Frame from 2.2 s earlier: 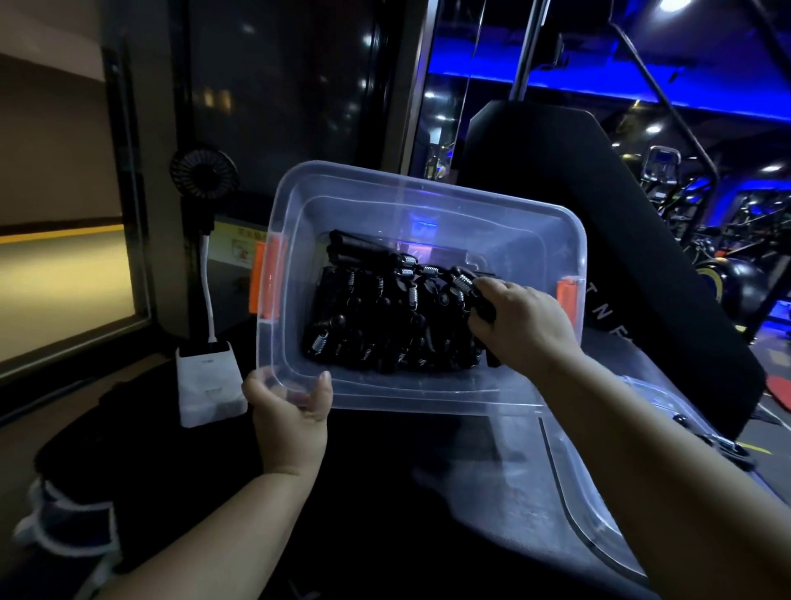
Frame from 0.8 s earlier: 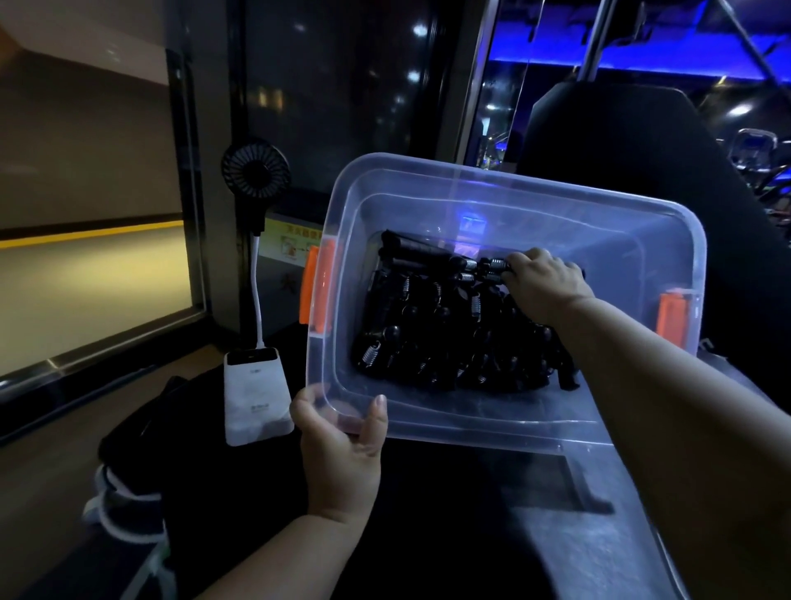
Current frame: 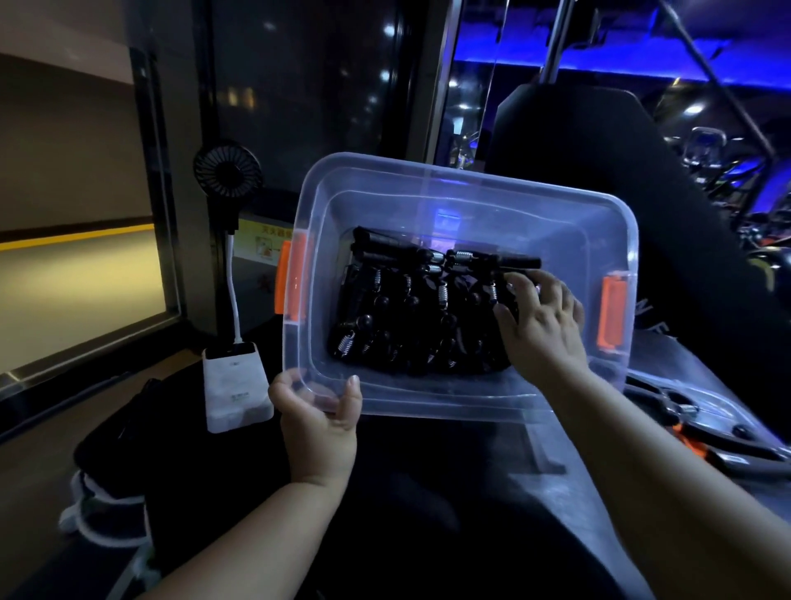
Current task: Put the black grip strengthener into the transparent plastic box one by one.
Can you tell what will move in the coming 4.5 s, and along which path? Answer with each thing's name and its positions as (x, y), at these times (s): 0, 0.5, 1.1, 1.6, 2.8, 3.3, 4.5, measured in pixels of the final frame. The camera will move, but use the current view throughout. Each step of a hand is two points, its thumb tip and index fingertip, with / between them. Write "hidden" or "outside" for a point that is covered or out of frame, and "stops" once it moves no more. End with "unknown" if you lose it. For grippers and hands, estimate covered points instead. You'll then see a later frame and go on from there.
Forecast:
black grip strengthener: (748, 452) (748, 452) (748, 452) (758, 464) (703, 474) (695, 482) (634, 455)
right hand: (498, 306)/(509, 277) (553, 387)/(554, 381) (684, 415)/(696, 411) (699, 446)/(704, 462) (650, 441)/(700, 459) (678, 396)/(699, 416) (606, 461)/(628, 429)

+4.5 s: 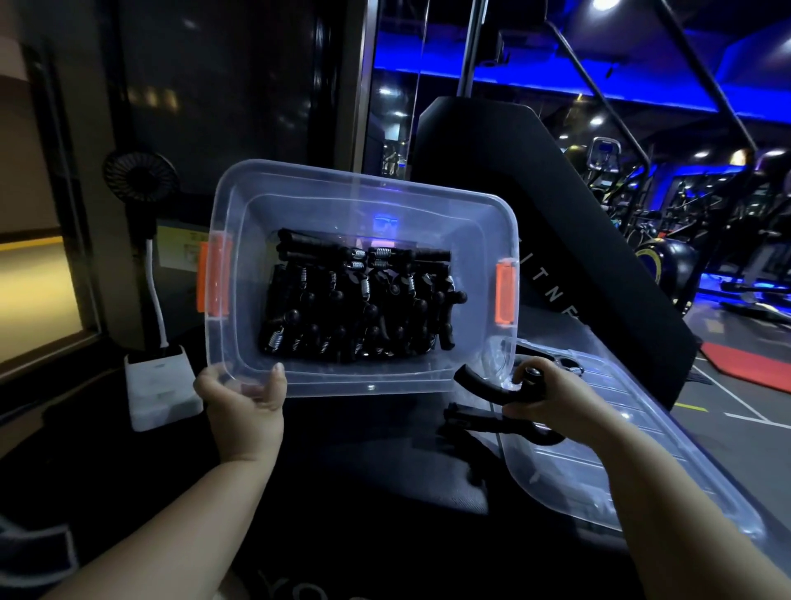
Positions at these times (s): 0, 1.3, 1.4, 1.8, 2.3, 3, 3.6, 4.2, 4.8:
black grip strengthener: (513, 402) (355, 263) (348, 258) (331, 232) (311, 228) (308, 233) (306, 233) (310, 236) (318, 238)
right hand: (502, 414)/(517, 386) (384, 290)/(370, 260) (380, 278)/(367, 250) (353, 241)/(341, 220) (328, 240)/(320, 225) (329, 228)/(333, 237) (299, 235)/(336, 239) (296, 232)/(346, 228) (357, 256)/(391, 242)

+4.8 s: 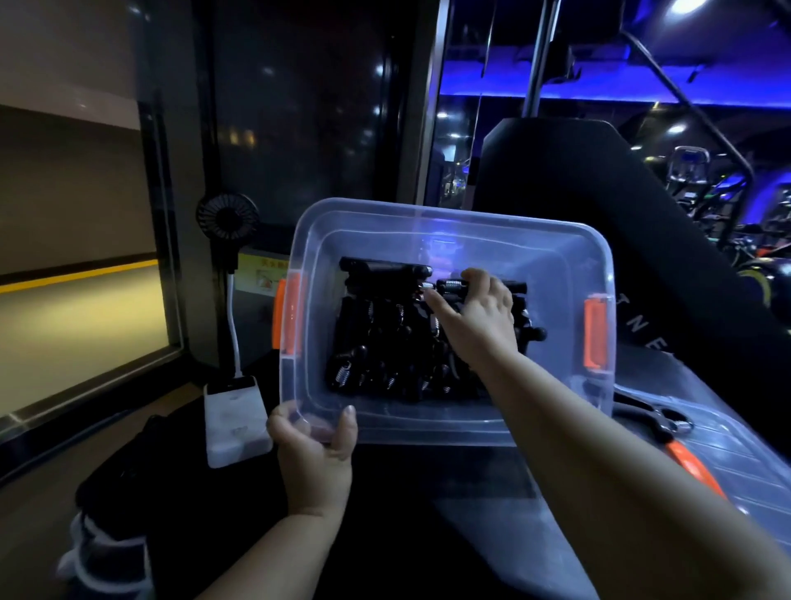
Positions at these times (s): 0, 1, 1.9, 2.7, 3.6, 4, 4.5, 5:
black grip strengthener: (650, 416) (625, 402) (632, 410) (627, 419) (643, 433) (647, 437) (676, 454) (664, 444)
right hand: (429, 292)/(463, 276) (643, 397)/(641, 401) (621, 423)/(654, 414) (625, 428)/(645, 407) (615, 456)/(656, 443) (635, 445)/(679, 466) (660, 399)/(678, 424) (656, 448)/(662, 440)

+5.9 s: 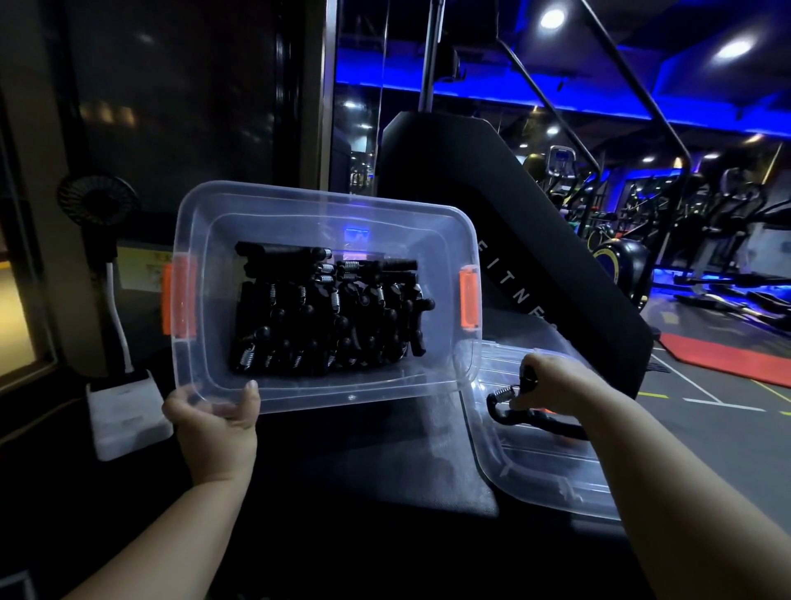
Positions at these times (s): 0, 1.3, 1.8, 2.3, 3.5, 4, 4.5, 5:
black grip strengthener: (531, 406) (380, 259) (369, 256) (367, 260) (367, 260) (401, 275) stops
left hand: (252, 384)/(198, 384) (254, 385)/(201, 382) (252, 388)/(201, 383) (253, 388)/(202, 382) (251, 388)/(203, 378) (253, 377)/(201, 373) (252, 372)/(199, 372) (251, 359)/(199, 364)
right hand: (506, 403)/(527, 386) (367, 262)/(374, 251) (359, 260)/(362, 248) (355, 260)/(359, 254) (357, 253)/(353, 246) (390, 257)/(396, 248) (430, 291)/(452, 271) (444, 303)/(477, 286)

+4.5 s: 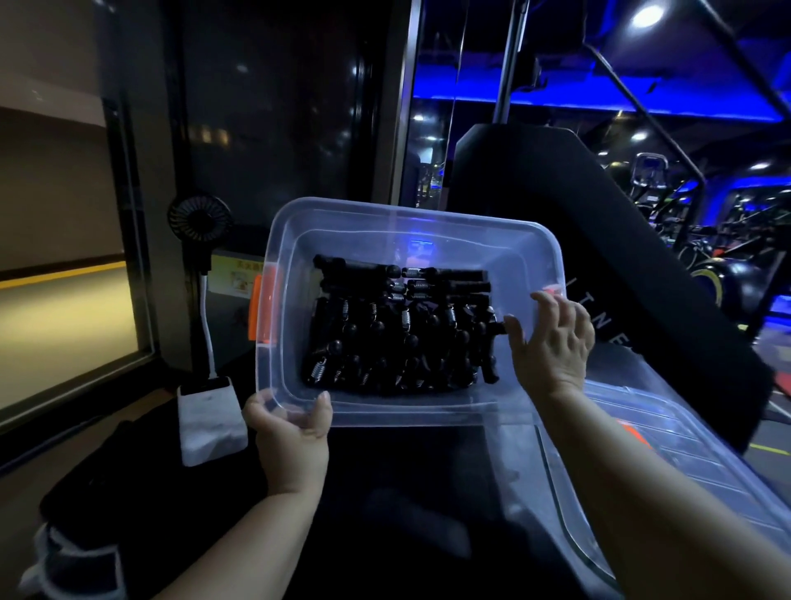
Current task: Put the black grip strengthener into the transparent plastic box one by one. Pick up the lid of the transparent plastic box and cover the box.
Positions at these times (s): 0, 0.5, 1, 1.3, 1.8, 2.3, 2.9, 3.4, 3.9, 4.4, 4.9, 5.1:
transparent plastic box with orange latches: (410, 315) (410, 309) (412, 303) (411, 297) (447, 303) (447, 303) (436, 312) (435, 312) (441, 292) (443, 277) (435, 278) (435, 278)
left hand: (324, 393)/(275, 389) (324, 380)/(275, 380) (318, 322)/(262, 299) (286, 286)/(269, 292) (322, 254)/(310, 279) (321, 258)/(303, 282) (342, 239)/(325, 260) (345, 253)/(332, 267) (347, 246)/(337, 263) (378, 258)/(351, 241) (617, 263)/(587, 259) (648, 318)/(616, 315)
right hand: (511, 319)/(537, 299) (525, 332)/(564, 315) (527, 326)/(555, 309) (542, 311)/(550, 310) (588, 302)/(590, 320) (578, 267)/(583, 288) (541, 265)/(553, 297) (523, 288)/(544, 303) (528, 286)/(551, 293) (532, 277)/(559, 289) (632, 296)/(653, 312) (685, 331)/(705, 352)

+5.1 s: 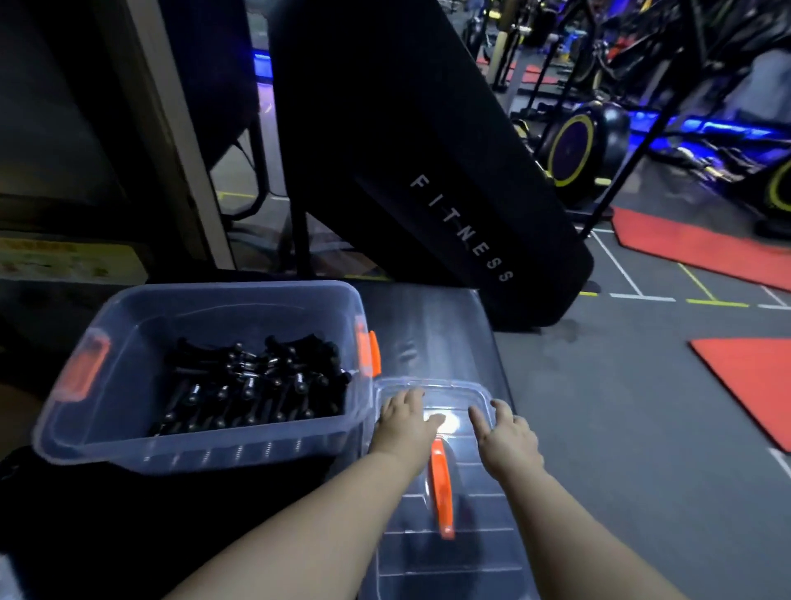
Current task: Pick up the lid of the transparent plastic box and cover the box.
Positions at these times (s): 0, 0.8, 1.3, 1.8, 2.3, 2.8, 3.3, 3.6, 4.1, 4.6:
transparent lid with orange handle: (442, 489) (445, 488) (516, 464) (476, 324) (257, 255) (211, 337) (219, 346) stops
left hand: (440, 410)/(421, 385) (404, 469)/(355, 443) (456, 422)/(434, 416) (403, 309)/(374, 311) (213, 283)/(175, 300) (61, 373)/(37, 394) (75, 402)/(50, 416) (73, 407)/(63, 408) (80, 362)/(67, 393) (83, 366)/(70, 378)
right hand: (474, 404)/(494, 399) (488, 481)/(518, 478) (556, 462)/(595, 455) (584, 366)/(642, 371) (396, 319)/(422, 321) (348, 340)/(381, 324) (352, 348)/(377, 331) stops

